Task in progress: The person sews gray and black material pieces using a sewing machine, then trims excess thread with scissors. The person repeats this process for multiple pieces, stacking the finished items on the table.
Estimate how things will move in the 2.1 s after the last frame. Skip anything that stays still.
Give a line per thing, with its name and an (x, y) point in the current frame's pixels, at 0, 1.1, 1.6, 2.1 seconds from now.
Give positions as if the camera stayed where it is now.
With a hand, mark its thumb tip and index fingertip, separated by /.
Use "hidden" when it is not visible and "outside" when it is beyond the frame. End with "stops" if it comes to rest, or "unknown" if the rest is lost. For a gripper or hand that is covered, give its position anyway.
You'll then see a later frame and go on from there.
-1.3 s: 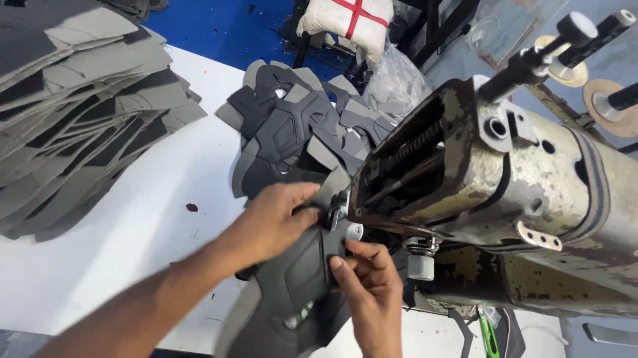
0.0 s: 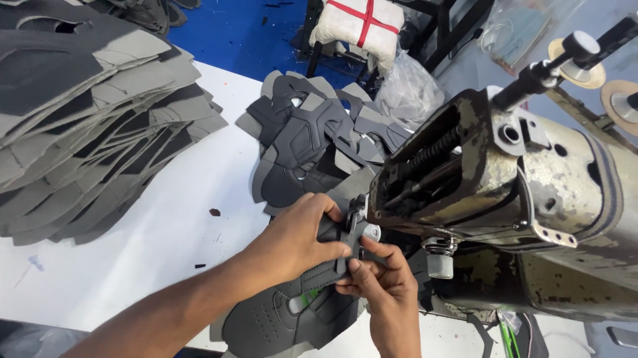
black and gray shoe upper with perforated toe: (299, 283) (310, 265) (326, 270) (353, 271)
left hand: (347, 249)/(331, 219) (341, 231)/(346, 181) (345, 232)/(350, 182) (355, 215)/(341, 180)
right hand: (358, 263)/(362, 241) (339, 298)/(344, 297) (339, 299)/(342, 275) (339, 318)/(350, 302)

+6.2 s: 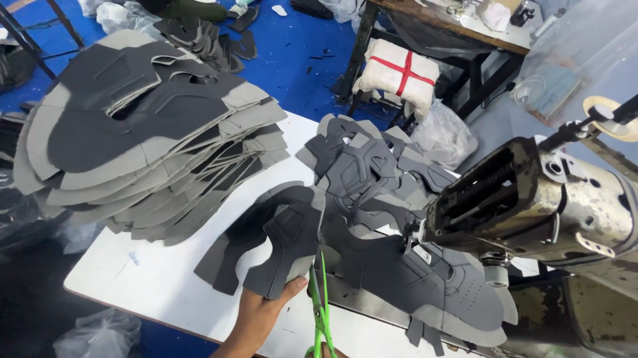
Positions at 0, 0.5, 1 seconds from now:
left hand: (301, 281)/(298, 266) (273, 264)/(297, 257) (281, 278)/(291, 266)

